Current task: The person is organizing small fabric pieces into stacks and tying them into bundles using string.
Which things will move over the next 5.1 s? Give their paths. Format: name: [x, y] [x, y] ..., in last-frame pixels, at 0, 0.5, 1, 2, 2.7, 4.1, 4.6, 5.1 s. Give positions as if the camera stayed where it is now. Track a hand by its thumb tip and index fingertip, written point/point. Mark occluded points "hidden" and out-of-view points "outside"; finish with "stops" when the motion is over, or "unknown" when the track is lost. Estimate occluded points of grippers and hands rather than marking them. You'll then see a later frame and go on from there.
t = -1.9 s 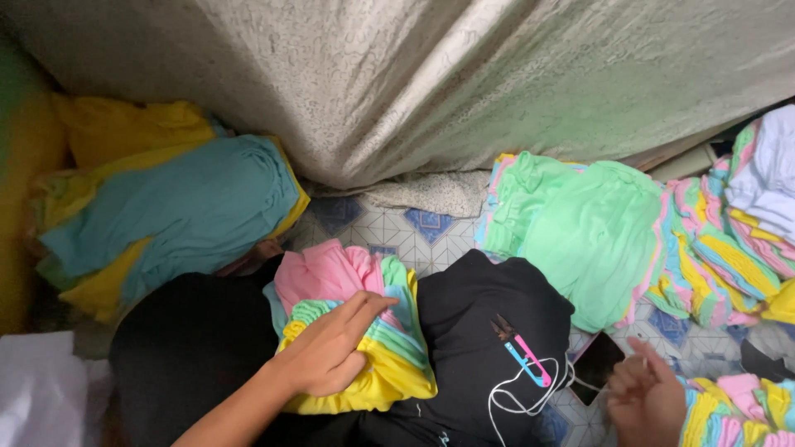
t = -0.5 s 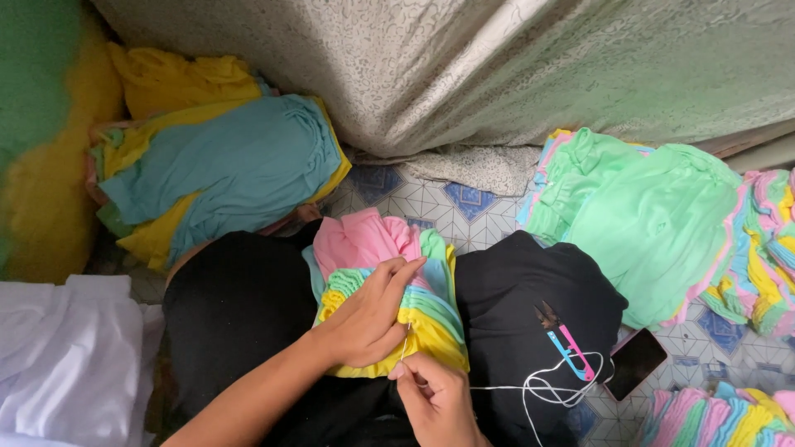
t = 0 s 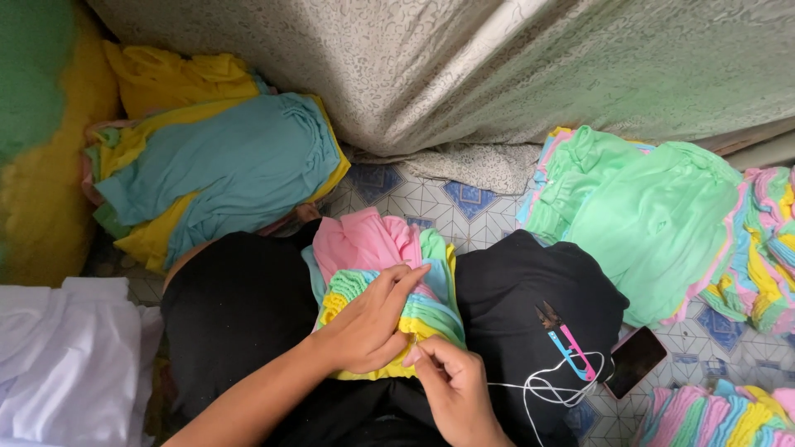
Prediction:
white string with needle: [547, 386] [548, 387] [551, 385] [551, 382] [562, 384] [540, 380] [532, 291] [542, 282]
left hand: [401, 334]/[423, 269] [405, 333]/[423, 270] [402, 334]/[428, 270] [406, 317]/[403, 264] [398, 322]/[411, 290] [389, 323]/[413, 295] [384, 315]/[412, 292] [392, 306]/[412, 280]
right hand: [415, 359]/[409, 369] [414, 350]/[414, 355] [427, 346]/[423, 335] [419, 313]/[416, 298] [429, 300]/[420, 293] [450, 317]/[449, 323] [684, 271]/[742, 275] [729, 297]/[749, 276]

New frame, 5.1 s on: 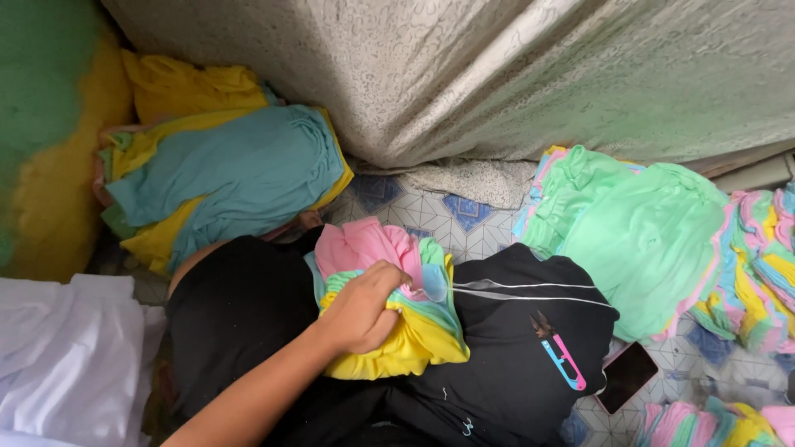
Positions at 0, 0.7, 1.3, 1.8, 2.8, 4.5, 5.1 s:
white string with needle: [534, 292] [548, 295] [539, 286] [546, 289] [540, 291] [518, 324] [569, 340]
right hand: [709, 306]/[728, 286] [454, 273]/[456, 292] [423, 295]/[442, 310] [434, 299]/[459, 314] [419, 301]/[409, 300] outside/[778, 374] [469, 338]/[474, 324]

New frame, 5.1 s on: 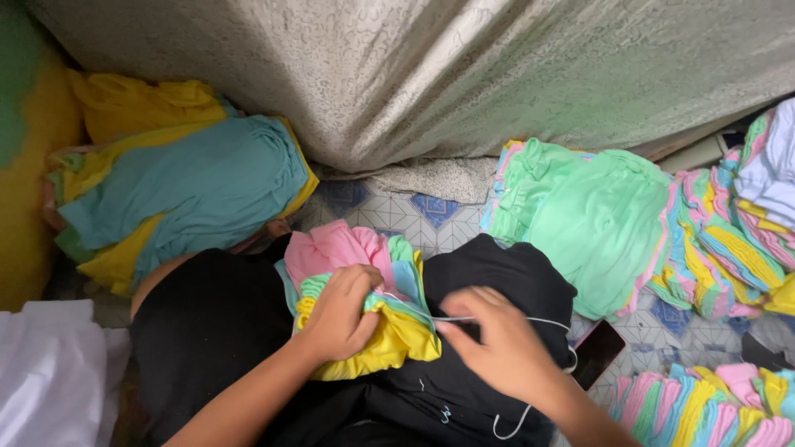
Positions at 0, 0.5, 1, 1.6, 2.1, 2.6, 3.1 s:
white string with needle: [534, 322] [458, 266] [471, 264] [459, 270] [460, 269] [459, 252] [498, 253]
pink and blue thread snips: [524, 331] [524, 331] [524, 331] [476, 353] [399, 327] [410, 308] [491, 284]
left hand: [374, 315]/[382, 286] [375, 318]/[383, 291] [381, 330]/[383, 314] [388, 302]/[384, 310] [391, 299]/[394, 302] [388, 269]/[390, 274] [449, 279]/[450, 282]
right hand: [445, 331]/[449, 317] [506, 264]/[514, 257] [612, 230]/[633, 215] [468, 354]/[460, 329] [388, 330]/[387, 319] [414, 320]/[404, 316] [452, 295]/[445, 293]

